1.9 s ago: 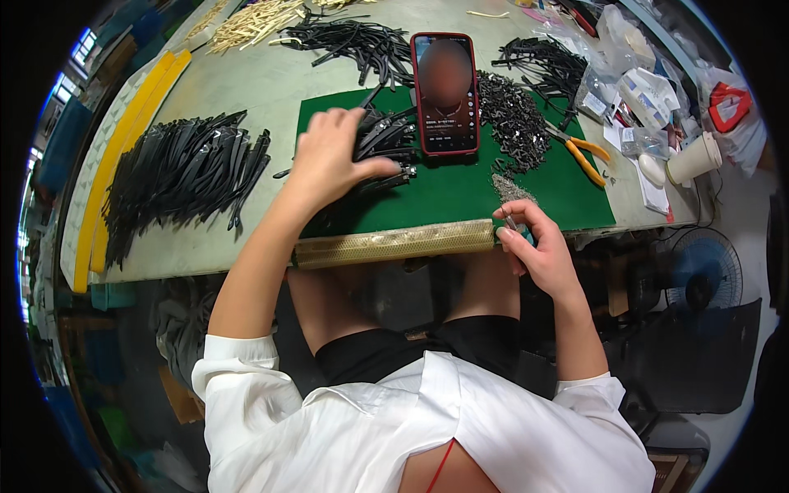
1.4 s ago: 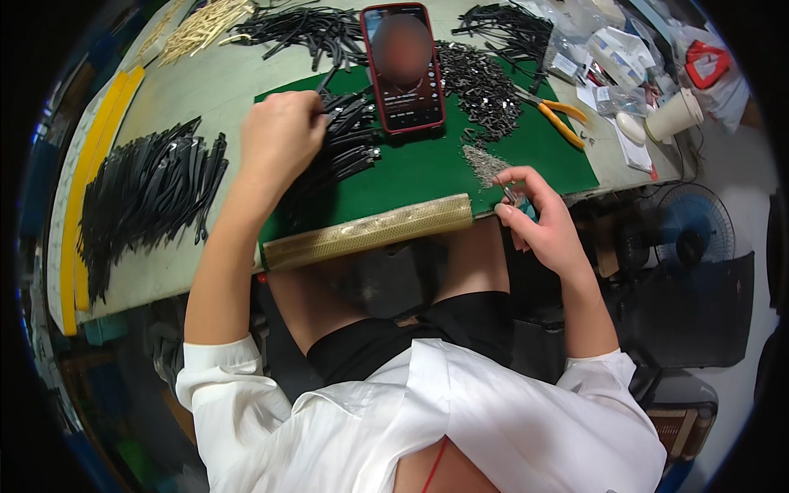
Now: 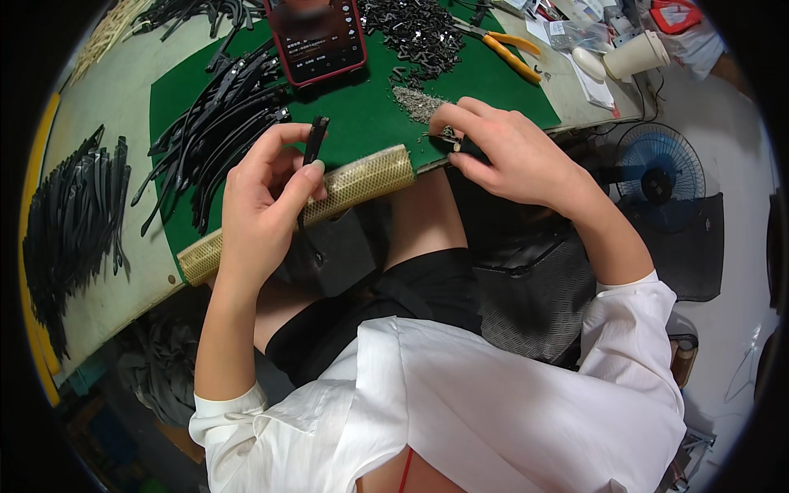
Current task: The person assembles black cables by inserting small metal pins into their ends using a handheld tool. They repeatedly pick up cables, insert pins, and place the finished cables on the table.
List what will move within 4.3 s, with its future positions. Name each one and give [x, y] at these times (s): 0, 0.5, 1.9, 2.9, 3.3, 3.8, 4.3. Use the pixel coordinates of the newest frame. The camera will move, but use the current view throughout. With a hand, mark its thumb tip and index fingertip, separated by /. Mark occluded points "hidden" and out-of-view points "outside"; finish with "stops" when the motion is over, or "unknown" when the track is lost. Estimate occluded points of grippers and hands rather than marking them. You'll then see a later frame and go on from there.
small teal-handled screwdriver: [464, 147] [455, 145] [467, 143] [462, 147] [454, 141] [388, 189] [372, 170]
bunch of black cable-like strips (eyeglass arms): [308, 169] [313, 163] hidden [254, 142] [273, 151] [305, 179] [311, 178]
left hand: [318, 164]/[318, 133] [326, 168]/[323, 152] [250, 145]/[231, 145] [266, 149]/[266, 114] [294, 160]/[291, 134] [292, 190]/[305, 137] [292, 189]/[302, 141]
right hand: [458, 156]/[444, 133] [456, 152]/[434, 130] [455, 154]/[452, 116] [460, 154]/[446, 130] [447, 151]/[423, 125] [370, 171]/[338, 145] [349, 181]/[352, 118]

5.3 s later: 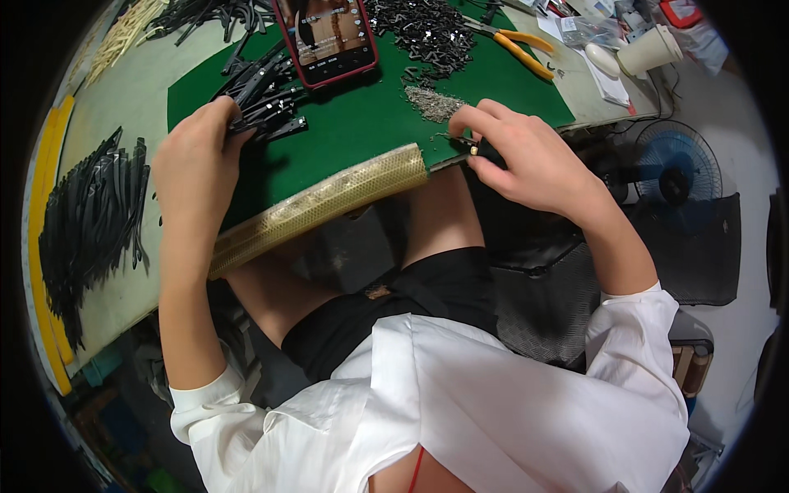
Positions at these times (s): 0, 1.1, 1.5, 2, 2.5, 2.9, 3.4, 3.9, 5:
small teal-handled screwdriver: [478, 150] [448, 135] [392, 177] [372, 175] [452, 155] [474, 146] [467, 153] [460, 152] [394, 190]
bunch of black cable-like strips (eyeglass arms): [234, 123] [289, 186] [307, 195] [320, 209] [259, 106] [251, 93] [217, 71] [230, 130] [328, 200]
left hand: [243, 126]/[230, 116] [301, 172]/[296, 139] [303, 181]/[311, 136] [305, 197]/[311, 158] [247, 116]/[249, 92] [252, 95]/[247, 81] [226, 77]/[228, 48] [260, 120]/[256, 77] [317, 189]/[318, 144]
right hand: [478, 156]/[462, 134] [451, 141]/[432, 122] [379, 177]/[352, 146] [359, 165]/[354, 138] [427, 163]/[438, 110] [476, 155]/[461, 131] [470, 161]/[450, 138] [462, 161]/[441, 139] [376, 156]/[359, 137]

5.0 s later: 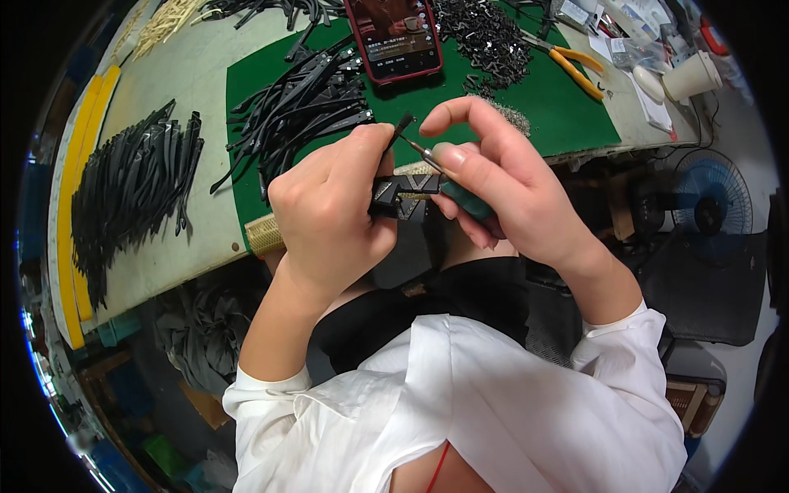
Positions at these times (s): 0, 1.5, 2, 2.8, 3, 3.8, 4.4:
small teal-handled screwdriver: [456, 189] [523, 162] [508, 156] [461, 188] [449, 163] [524, 156] [515, 158]
bunch of black cable-like strips (eyeglass arms): [392, 191] [315, 111] [342, 143] [393, 183] [396, 176] [271, 39] [281, 56]
left hand: [380, 179]/[389, 136] [341, 105]/[342, 77] [368, 136]/[368, 98] [374, 178]/[391, 129] [374, 175]/[384, 139] [292, 40]/[283, 40] [309, 59]/[311, 19]
right hand: [444, 154]/[427, 134] [523, 174]/[509, 148] [511, 164]/[491, 140] [450, 149]/[428, 137] [427, 165]/[435, 119] [523, 167]/[513, 139] [515, 164]/[500, 142]

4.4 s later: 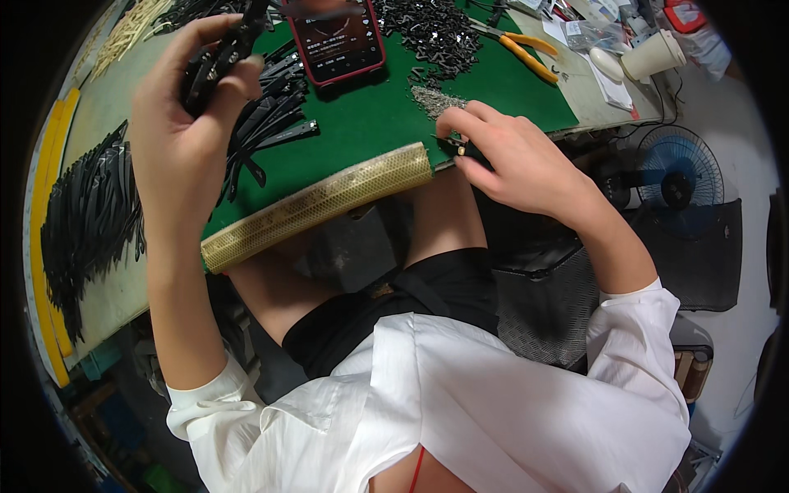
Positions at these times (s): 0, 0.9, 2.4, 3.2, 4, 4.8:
small teal-handled screwdriver: [466, 149] [414, 183] [477, 147] [466, 141] [404, 189] [471, 140]
bunch of black cable-like strips (eyeglass arms): [217, 69] [331, 181] [202, 49] [265, 133] [336, 189] [264, 89]
left hand: [243, 68]/[245, 28] [330, 176]/[327, 120] [239, 50]/[232, 35] [301, 127]/[292, 88] [321, 182]/[327, 130] [239, 99]/[252, 75]
right hand: [467, 155]/[450, 134] [394, 164]/[362, 131] [477, 154]/[461, 133] [469, 146]/[448, 124] [386, 153]/[363, 140] [446, 150]/[453, 98]

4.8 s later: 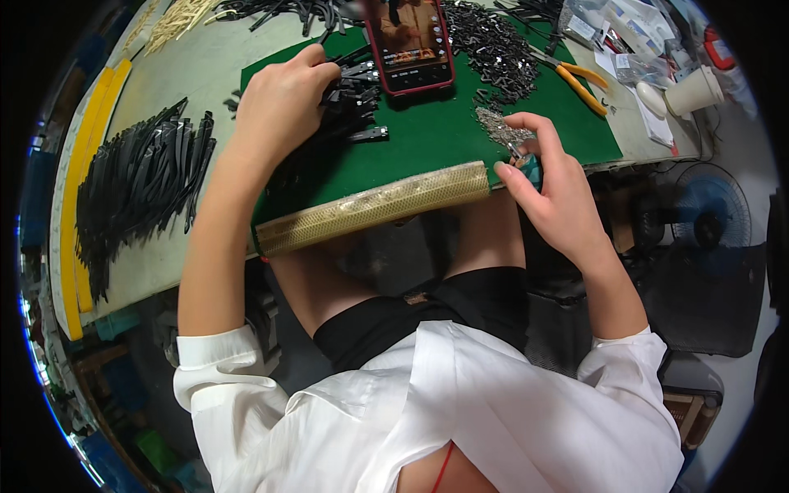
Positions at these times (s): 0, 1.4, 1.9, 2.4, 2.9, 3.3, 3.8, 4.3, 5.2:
small teal-handled screwdriver: [525, 164] [527, 168] [522, 164] [482, 198] [460, 182] [475, 178] [525, 161] [514, 159] [507, 154]
bunch of black cable-like strips (eyeglass arms): [333, 90] [329, 60] [357, 138] [403, 187] [407, 191] [300, 53] [298, 35] [305, 43] [327, 77]
left hand: [308, 95]/[322, 74] [370, 70]/[371, 51] [392, 152]/[391, 118] [395, 175]/[410, 126] [395, 184]/[406, 138] [312, 60]/[306, 39] [315, 57]/[306, 47] [318, 60]/[312, 41] [332, 96]/[321, 75]
right hand: [502, 171]/[513, 123] [525, 173]/[515, 153] [517, 169]/[501, 146] [473, 177]/[440, 143] [450, 175]/[452, 137] [449, 190]/[469, 128] [523, 172]/[518, 142] [515, 162]/[505, 141] [505, 162]/[496, 139]

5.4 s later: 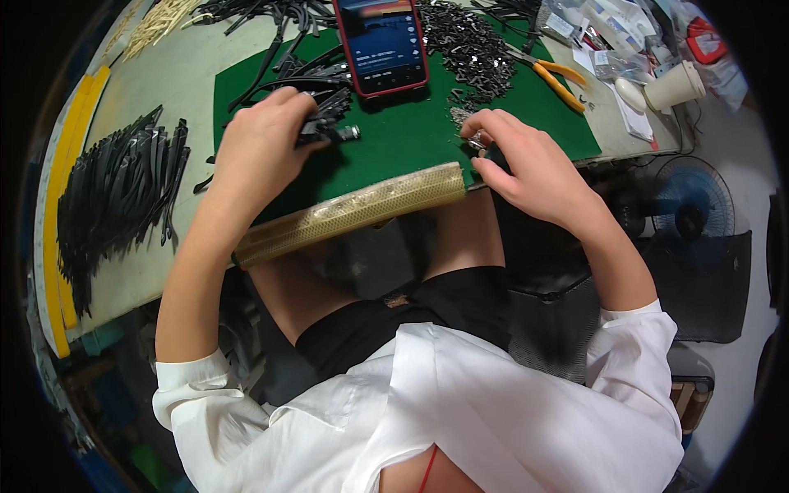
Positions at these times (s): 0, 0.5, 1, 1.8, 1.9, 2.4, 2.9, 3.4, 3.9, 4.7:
small teal-handled screwdriver: [486, 150] [483, 157] [479, 159] [469, 150] [464, 155] [445, 203] [427, 186] [469, 187] [521, 168] [504, 182]
bunch of black cable-like strips (eyeglass arms): [316, 128] [285, 102] [295, 156] [351, 196] [350, 197] [369, 200] [373, 203] [259, 33] [228, 20] [334, 132]
left hand: [314, 141]/[306, 115] [298, 112]/[281, 97] [321, 163]/[320, 119] [340, 192]/[352, 142] [339, 193]/[351, 143] [346, 197]/[366, 143] [343, 209]/[365, 156] [272, 43]/[260, 30] [246, 29]/[236, 39] [370, 152]/[372, 101]
right hand: [485, 159]/[474, 135] [482, 162]/[472, 142] [477, 165]/[466, 144] [451, 169]/[432, 143] [444, 171]/[425, 143] [426, 185]/[398, 154] [415, 183]/[420, 146] [442, 196]/[455, 143] [512, 177]/[513, 145] [500, 190]/[490, 167]

